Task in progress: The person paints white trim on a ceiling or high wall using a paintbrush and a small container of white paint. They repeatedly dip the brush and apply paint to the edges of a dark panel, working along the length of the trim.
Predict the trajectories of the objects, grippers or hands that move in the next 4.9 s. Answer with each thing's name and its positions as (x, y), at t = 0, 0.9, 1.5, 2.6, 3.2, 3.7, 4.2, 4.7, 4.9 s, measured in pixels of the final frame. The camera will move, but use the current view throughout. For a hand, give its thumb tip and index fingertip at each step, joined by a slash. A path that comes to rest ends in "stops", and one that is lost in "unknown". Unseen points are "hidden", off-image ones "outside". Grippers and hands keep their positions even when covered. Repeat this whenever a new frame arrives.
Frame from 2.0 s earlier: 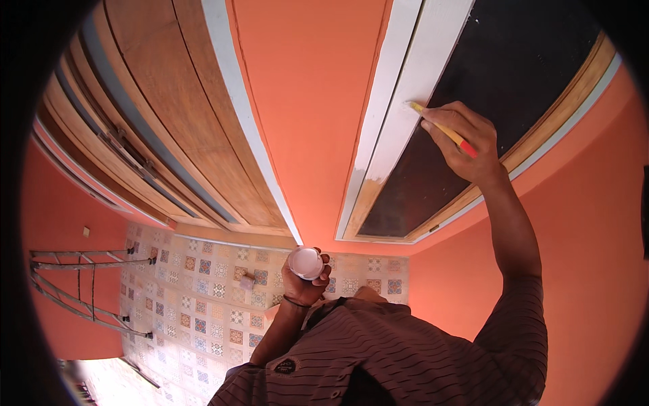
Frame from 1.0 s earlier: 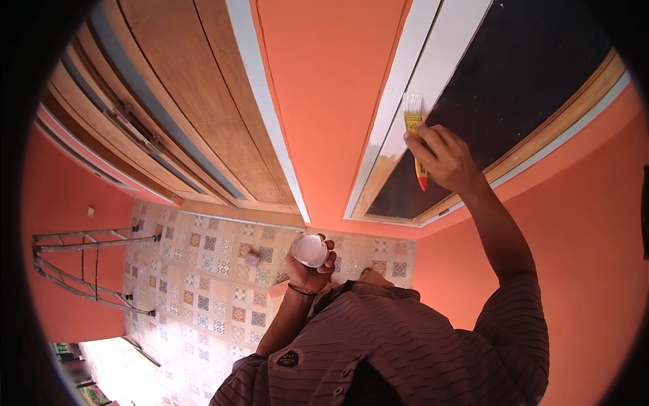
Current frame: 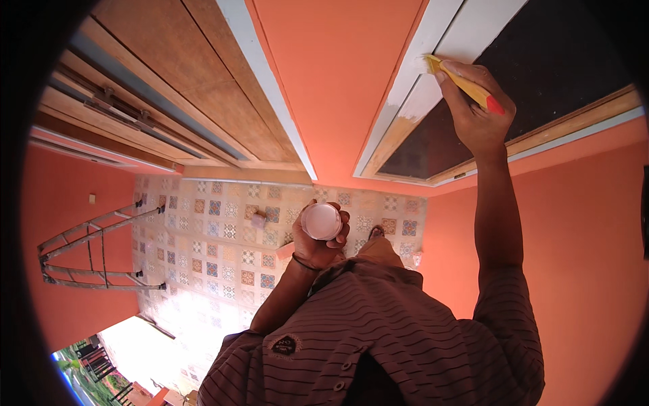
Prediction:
yellow paintbrush with red tip: (461, 82) (421, 143) (471, 193) (426, 227) (446, 217) (455, 207) (454, 185) (423, 171) (424, 166)
small plastic cup of white paint: (321, 221) (320, 215) (357, 207) (390, 214) (387, 209) (395, 198) (380, 180) (353, 179) (357, 179)
left hand: (309, 201)/(336, 205) (307, 195)/(334, 200) (345, 182)/(372, 193) (371, 185)/(396, 193) (368, 179)/(395, 191) (381, 169)/(408, 183) (376, 155)/(399, 169) (351, 153)/(372, 172) (354, 155)/(373, 176)
right hand: (442, 74)/(446, 62) (420, 144)/(415, 130) (477, 196)/(479, 183) (413, 224)/(421, 214) (443, 217)/(451, 205) (462, 203)/(457, 207) (465, 188)/(457, 185) (413, 171)/(429, 162) (411, 163)/(430, 157)

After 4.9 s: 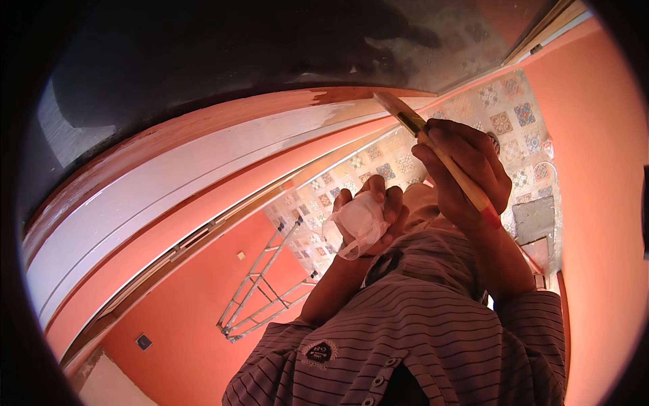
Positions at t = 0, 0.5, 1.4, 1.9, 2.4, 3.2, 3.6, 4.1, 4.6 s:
yellow paintbrush with red tip: (434, 149) (428, 146) (420, 148) (414, 151) (406, 156) (391, 166) (434, 163) (432, 146) (417, 146)
left hand: (339, 187)/(377, 198) (340, 186)/(374, 195) (339, 186)/(377, 196) (338, 187)/(376, 196) (337, 185)/(373, 194) (337, 173)/(370, 176) (337, 187)/(371, 198) stops
right hand: (413, 152)/(433, 130) (406, 150)/(423, 125) (398, 155)/(412, 130) (392, 159)/(408, 131) (384, 165)/(400, 135) (362, 177)/(382, 143) (417, 175)/(439, 149) (411, 139)/(425, 127) (395, 141)/(403, 135)

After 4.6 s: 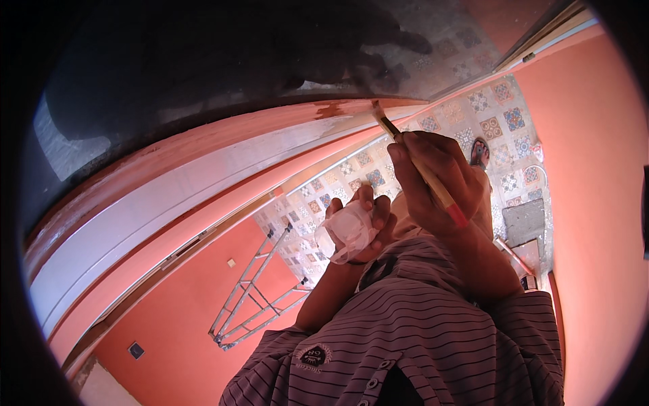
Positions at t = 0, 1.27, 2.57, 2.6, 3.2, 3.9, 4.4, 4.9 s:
yellow paintbrush with red tip: (414, 157) (399, 180) (383, 207) (391, 209) (428, 158) (414, 191) (427, 156) (404, 169)
left hand: (330, 199)/(365, 204) (328, 201)/(362, 208) (320, 206)/(354, 209) (319, 207)/(353, 211) (328, 196)/(362, 203) stops
right hand: (391, 152)/(400, 147) (376, 175)/(376, 168) (362, 212)/(376, 191) (370, 213)/(384, 192) (405, 159)/(411, 137) (401, 201)/(410, 175) (410, 154)/(414, 136) (380, 163)/(391, 145)

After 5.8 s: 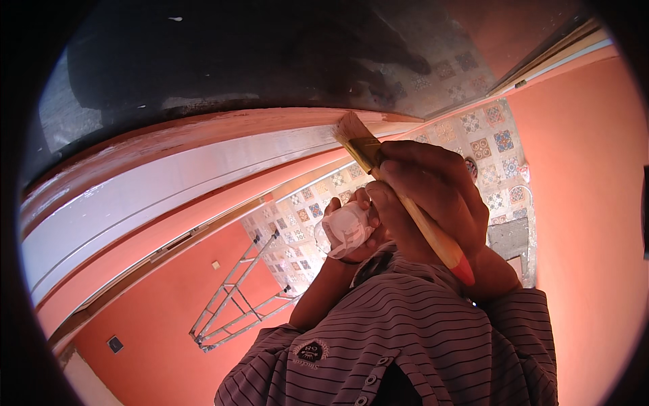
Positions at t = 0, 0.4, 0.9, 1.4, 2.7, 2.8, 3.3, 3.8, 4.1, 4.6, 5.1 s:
yellow paintbrush with red tip: (392, 185) (415, 197) (421, 167) (407, 169) (404, 189) (429, 196) (457, 271) (428, 275) (420, 270) (453, 272) (478, 238)
small plastic cup of white paint: (343, 230) (342, 230) (343, 233) (342, 235) (337, 235) (341, 229) (397, 204) (417, 206) (415, 209) (413, 203) (410, 205)
left hand: (328, 194)/(361, 203) (331, 195)/(361, 201) (330, 200)/(362, 209) (330, 202)/(361, 212) (326, 200)/(356, 210) (328, 196)/(359, 205) (372, 171)/(400, 182) (387, 171)/(416, 179) (385, 173)/(414, 178) (384, 168)/(415, 177) (381, 175)/(425, 176)
right hand: (366, 189)/(383, 166) (406, 204)/(422, 184) (409, 167)/(418, 155) (387, 163)/(402, 153) (383, 181)/(400, 173) (409, 192)/(428, 177) (451, 277)/(467, 258) (421, 265)/(422, 264) (411, 258)/(410, 256) (446, 275)/(465, 264) (485, 236)/(486, 228)

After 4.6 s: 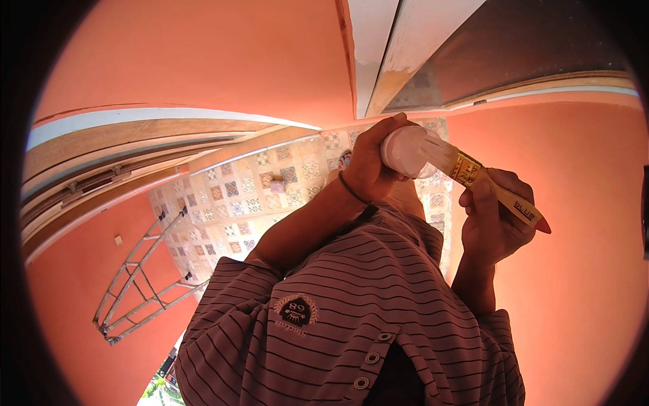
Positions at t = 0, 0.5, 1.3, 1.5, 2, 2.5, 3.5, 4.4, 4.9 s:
yellow paintbrush with red tip: (483, 182) (476, 176) (448, 172) (442, 171) (448, 170) (424, 133) (418, 124) (420, 121) (425, 125)
small plastic cup of white paint: (411, 151) (408, 153) (385, 137) (388, 132) (386, 132) (340, 145) (337, 138) (333, 140) (332, 140)
left hand: (392, 117)/(417, 130) (394, 119)/(421, 134) (381, 104)/(411, 124) (388, 100)/(413, 125) (386, 103)/(411, 125) (341, 116)/(364, 139) (338, 109)/(360, 133) stops
right hand: (478, 185)/(492, 174) (482, 174)/(480, 170) (441, 180)/(459, 170) (430, 182)/(454, 170) (435, 182)/(463, 172) (420, 125)/(424, 129) (408, 115)/(421, 124) (410, 112)/(425, 121) (414, 120)/(432, 127)

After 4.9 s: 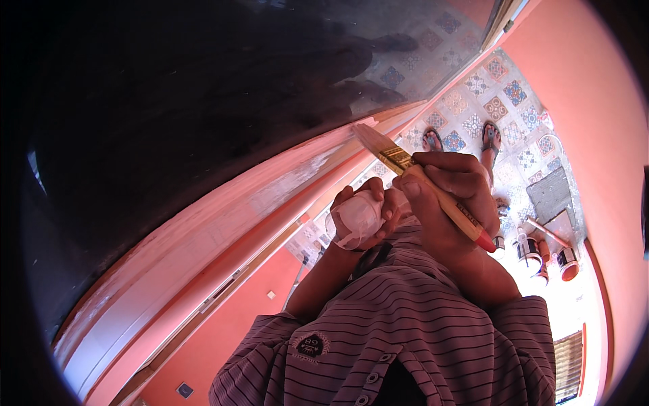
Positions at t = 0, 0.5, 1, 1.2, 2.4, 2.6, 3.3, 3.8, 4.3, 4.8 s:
yellow paintbrush with red tip: (418, 180) (421, 162) (414, 169) (413, 171) (403, 182) (400, 184) (393, 194) (386, 201) (379, 210) (362, 230)
small plastic cup of white paint: (355, 219) (356, 220) (354, 220) (354, 220) (355, 221) (356, 222) (355, 221) (353, 224) (350, 225) (344, 234)
left hand: (347, 183)/(380, 193) (345, 186)/(378, 198) (343, 185)/(377, 198) (343, 184)/(376, 198) (346, 184)/(378, 188) (353, 188)/(381, 191) (345, 185)/(384, 178) (341, 180)/(385, 168) (339, 181)/(383, 165) (338, 196)/(377, 173)
right hand: (400, 184)/(430, 176) (398, 159)/(422, 155) (391, 168)/(416, 165) (389, 168)/(417, 163) (380, 186)/(417, 172) (385, 191)/(417, 176) (374, 207)/(412, 188) (367, 219)/(406, 197) (357, 232)/(399, 210) (328, 257)/(389, 226)

